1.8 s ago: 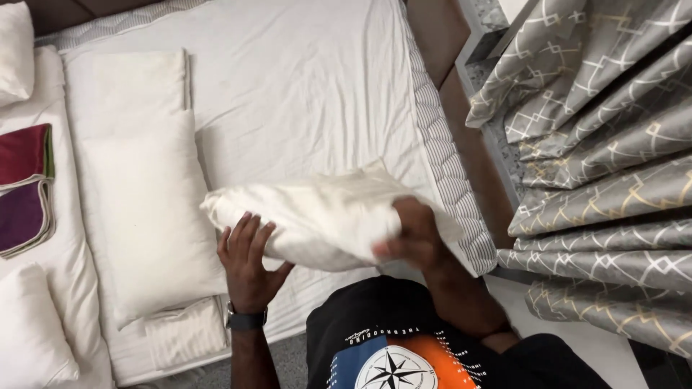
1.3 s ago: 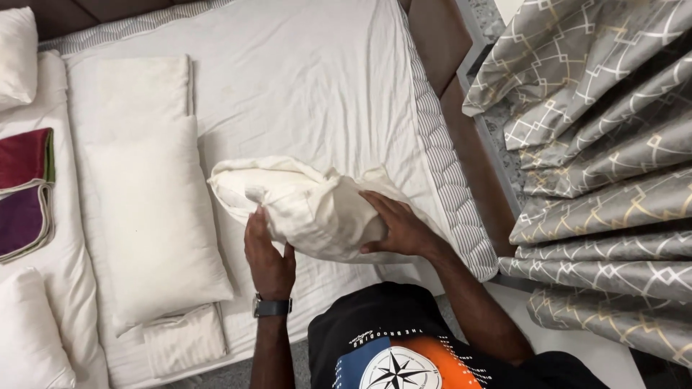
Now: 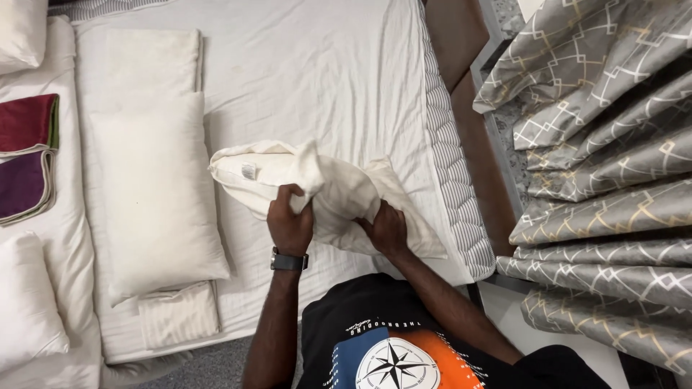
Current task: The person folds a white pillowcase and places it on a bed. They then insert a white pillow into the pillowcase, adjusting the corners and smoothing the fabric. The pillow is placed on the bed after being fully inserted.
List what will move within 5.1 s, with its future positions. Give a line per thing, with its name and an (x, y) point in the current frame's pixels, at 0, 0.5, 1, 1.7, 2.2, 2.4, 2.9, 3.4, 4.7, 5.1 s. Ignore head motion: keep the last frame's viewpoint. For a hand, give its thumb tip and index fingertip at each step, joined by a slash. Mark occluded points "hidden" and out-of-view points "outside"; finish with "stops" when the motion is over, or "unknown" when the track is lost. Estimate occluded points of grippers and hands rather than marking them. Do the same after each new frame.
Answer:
white pillow: (305, 194) (302, 214) (309, 250) (314, 251) (310, 250) (334, 191) (324, 158) (330, 170) (324, 180) (324, 181)
white striped pillowcase: (333, 200) (318, 210) (314, 247) (322, 249) (318, 247) (339, 191) (327, 163) (333, 179) (329, 192) (329, 193)
left hand: (315, 203)/(306, 197) (340, 221)/(327, 200) (267, 260)/(240, 248) (284, 241)/(270, 231) (285, 221)/(271, 222) (279, 198)/(281, 201) (333, 181)/(311, 166) (341, 201)/(332, 200) (320, 214)/(324, 219) (328, 218)/(314, 206)
right hand: (352, 226)/(370, 198) (339, 236)/(352, 212) (370, 231)/(379, 210) (408, 229)/(417, 228) (387, 198)/(388, 208) (443, 178)/(427, 169) (415, 209)/(411, 194) (399, 201)/(389, 195) (354, 188)/(354, 168) (359, 202)/(360, 196)

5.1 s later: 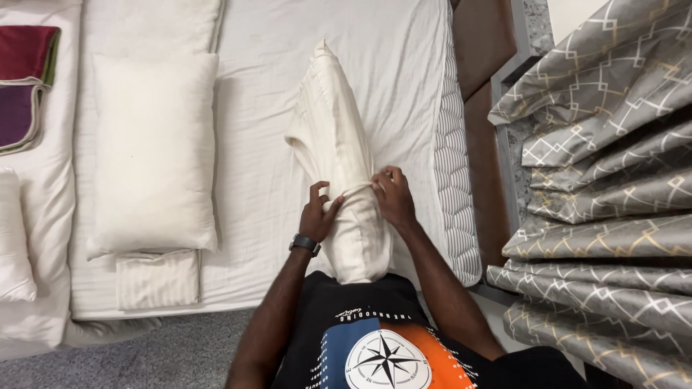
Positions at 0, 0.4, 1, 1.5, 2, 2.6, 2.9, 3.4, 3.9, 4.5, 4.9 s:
white pillow: (341, 160) (352, 160) (354, 157) (340, 159) (302, 172) (323, 168) (321, 163) (326, 169) (334, 174) (306, 131) (316, 129)
white striped pillowcase: (344, 173) (353, 179) (356, 173) (343, 175) (306, 185) (327, 180) (326, 176) (331, 188) (336, 188) (321, 151) (329, 149)
left hand: (342, 197)/(326, 184) (348, 225)/(337, 213) (376, 244)/(341, 202) (340, 240)/(322, 197) (286, 228)/(269, 212) (318, 213)/(308, 193) (321, 208)/(321, 208) (318, 238)/(318, 236) (337, 246)/(329, 231) (343, 207)/(311, 176) (321, 201)/(311, 178)
right hand: (372, 185)/(373, 180) (386, 225)/(385, 219) (390, 207)/(389, 195) (378, 207)/(376, 193) (346, 181)/(340, 184) (352, 208)/(348, 190) (368, 197)/(366, 187) (379, 225)/(379, 224) (389, 218)/(388, 218) (335, 237)/(346, 256) (307, 236)/(316, 248)

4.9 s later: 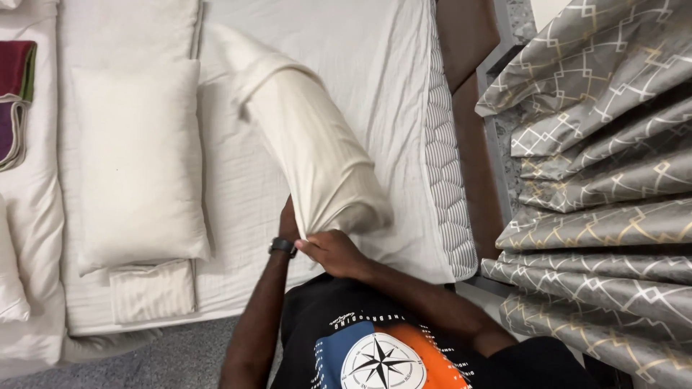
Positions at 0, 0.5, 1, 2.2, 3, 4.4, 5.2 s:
white pillow: (303, 135) (287, 168) (284, 163) (274, 169) (280, 171) (318, 124) (317, 125)
white striped pillowcase: (317, 155) (297, 189) (292, 186) (285, 192) (290, 198) (325, 151) (326, 159)
left hand: (313, 206)/(303, 184) (291, 217)/(279, 206) (276, 230)/(264, 211) (300, 248)/(296, 224) (307, 266)/(297, 249) (319, 188)/(312, 176) (327, 191)/(323, 187)
right hand: (299, 243)/(309, 254) (313, 198)/(309, 181) (309, 223)/(307, 224) (345, 213)/(346, 211) (351, 231)/(356, 234) (348, 187)/(349, 174) (354, 210)/(356, 209)

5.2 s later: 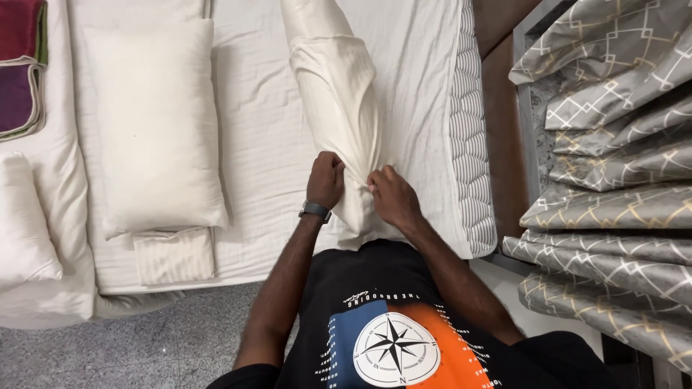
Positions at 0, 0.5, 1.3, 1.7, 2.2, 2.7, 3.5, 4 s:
white pillow: (335, 95) (346, 99) (316, 107) (286, 131) (276, 135) (279, 135) (273, 138) (277, 142)
white striped pillowcase: (344, 132) (354, 139) (332, 154) (305, 167) (292, 169) (292, 171) (290, 177) (292, 181)
left hand: (343, 165)/(339, 161) (352, 184)/(355, 179) (329, 199)/(324, 185) (288, 213)/(285, 207) (308, 215)/(305, 201) (310, 213)/(303, 197) (302, 219)/(304, 215) (311, 235)/(308, 225)
right hand: (371, 186)/(374, 185) (377, 183)/(372, 162) (355, 198)/(356, 194) (359, 184)/(359, 168) (327, 182)/(321, 176) (334, 200)/(337, 197) (348, 194)/(347, 184) (360, 213)/(368, 211)

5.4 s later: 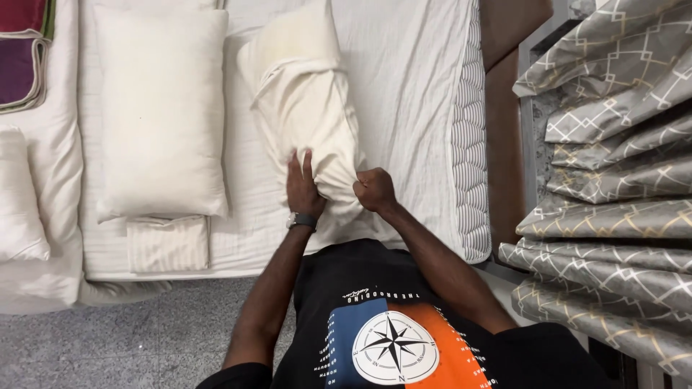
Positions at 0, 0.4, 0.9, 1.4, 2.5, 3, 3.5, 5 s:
white pillow: (303, 103) (352, 74) (317, 89) (301, 93) (270, 107) (261, 134) (258, 144) (275, 144)
white striped pillowcase: (314, 140) (353, 114) (333, 137) (321, 138) (307, 152) (290, 174) (284, 184) (290, 190)
left hand: (313, 188)/(308, 151) (331, 173)/(334, 140) (331, 155)/(324, 158) (338, 175)/(333, 174) (334, 207)/(308, 176) (298, 239)/(295, 229) (291, 256)/(290, 245) (300, 244)/(284, 228)
right hand: (360, 185)/(370, 193) (359, 191)/(362, 194) (345, 223)/(351, 221) (338, 142)/(346, 145) (341, 200)/(339, 195) (337, 209)/(330, 197) (326, 187)/(324, 186) (346, 204)/(358, 199)

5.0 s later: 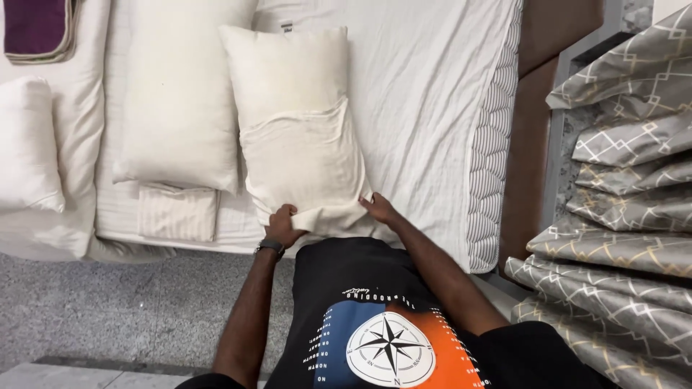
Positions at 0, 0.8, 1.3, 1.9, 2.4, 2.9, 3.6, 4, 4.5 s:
white pillow: (297, 124) (401, 74) (413, 75) (394, 81) (389, 80) (387, 82) (372, 81) (376, 81) (360, 84)
white striped pillowcase: (306, 173) (390, 132) (399, 129) (385, 144) (381, 146) (379, 153) (366, 161) (370, 158) (353, 162)
left hand: (309, 228)/(295, 209) (359, 177)/(357, 148) (389, 153)/(375, 142) (352, 173)/(345, 173) (357, 183)/(348, 170) (353, 193)/(347, 193) (355, 195)/(347, 196) (360, 185)/(350, 162) (335, 182)/(335, 153)
right hand: (359, 195)/(371, 191) (371, 171)/(385, 184) (361, 206)/(378, 216) (385, 159)/(387, 142) (376, 149)/(379, 147) (382, 173)/(383, 166) (377, 191)/(379, 191) (387, 180)/(388, 166) (372, 199)/(374, 195)

